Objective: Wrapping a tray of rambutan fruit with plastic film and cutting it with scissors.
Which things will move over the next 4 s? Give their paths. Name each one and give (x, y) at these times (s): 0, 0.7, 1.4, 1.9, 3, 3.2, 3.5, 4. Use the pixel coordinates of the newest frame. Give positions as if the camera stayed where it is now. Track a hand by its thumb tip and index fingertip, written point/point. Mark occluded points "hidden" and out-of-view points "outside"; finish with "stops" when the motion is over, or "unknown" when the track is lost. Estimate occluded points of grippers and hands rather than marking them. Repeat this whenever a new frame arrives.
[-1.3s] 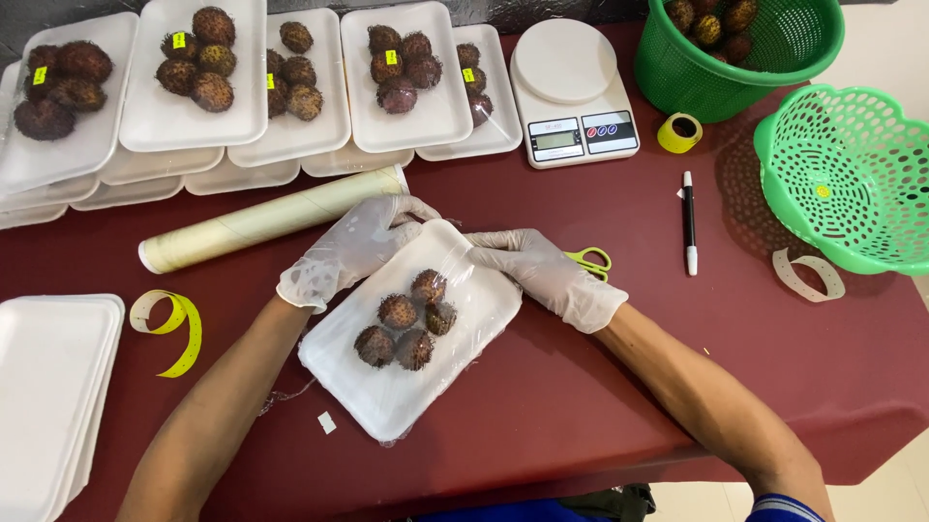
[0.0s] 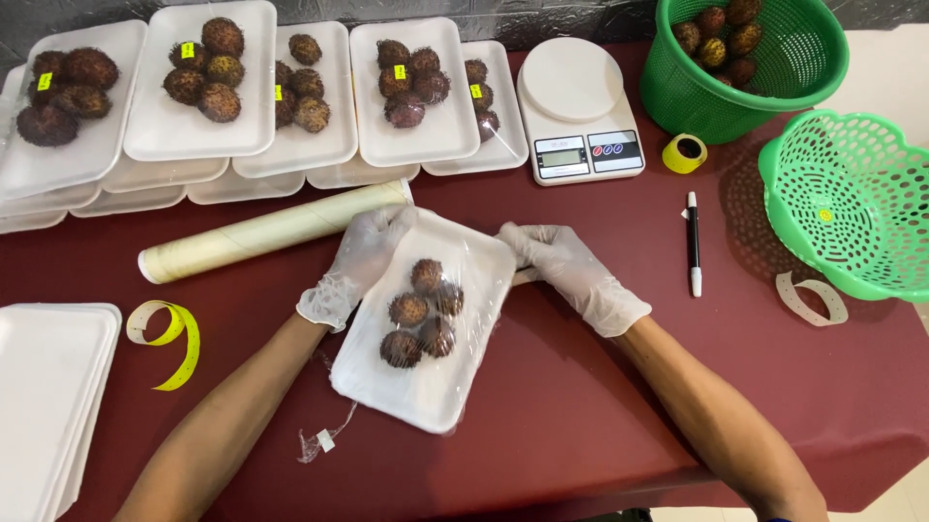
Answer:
film-wrapped white tray of rambutans: (424, 319) (428, 315) (427, 308) (430, 310) (451, 316) (452, 319) (448, 323) (458, 304)
left hand: (414, 203)/(413, 233) (416, 197)/(415, 228) (411, 197)/(420, 219) (415, 199)/(425, 215) (413, 196)/(443, 209) (423, 201)/(451, 217) (450, 202)/(455, 215) (424, 194)/(436, 203)
right hand: (491, 228)/(489, 252) (502, 229)/(501, 244) (513, 205)/(483, 230) (493, 223)/(469, 217) (501, 214)/(484, 234) (502, 211)/(472, 219) (498, 219)/(470, 229) (518, 204)/(487, 212)

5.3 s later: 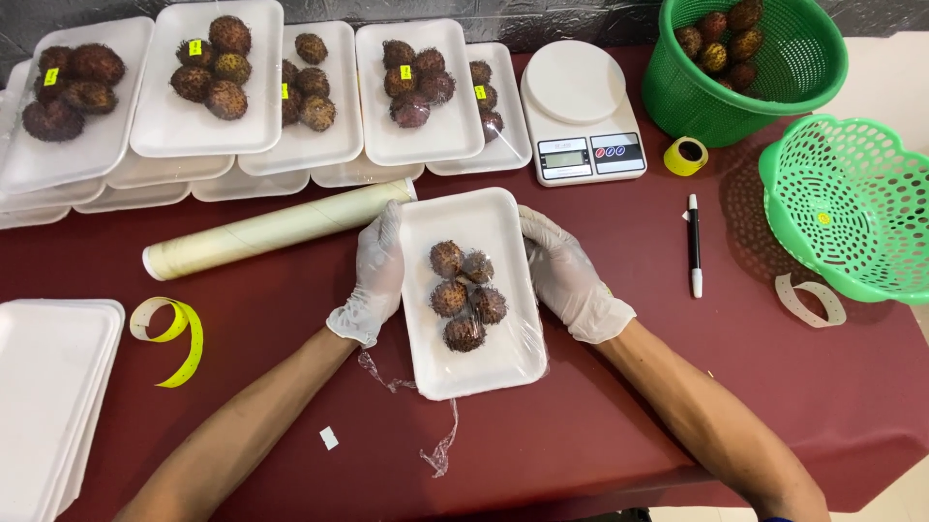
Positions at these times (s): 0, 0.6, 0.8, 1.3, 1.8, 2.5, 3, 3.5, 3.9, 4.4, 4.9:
film-wrapped white tray of rambutans: (472, 293) (473, 284) (478, 282) (479, 293) (480, 298) (482, 325) (457, 298) (454, 300) (454, 301) (461, 288) (444, 281)
left hand: (393, 199)/(414, 205) (384, 213)/(404, 223) (408, 195)/(417, 189) (405, 207)/(419, 210) (422, 212)/(436, 213) (443, 224)/(464, 218) (406, 206)/(423, 196) (413, 210)/(430, 203) (412, 209)/(428, 207) (427, 208)/(452, 205) (383, 192)/(411, 201)
right hand: (511, 217)/(506, 205) (492, 210)/(480, 215) (486, 194)/(478, 214) (487, 206)/(480, 221) (474, 209)/(472, 228) (464, 245)/(453, 241) (499, 249)/(505, 253) (492, 261)/(491, 250) (493, 243)/(478, 246) (500, 247)/(479, 235) (536, 195)/(506, 226)

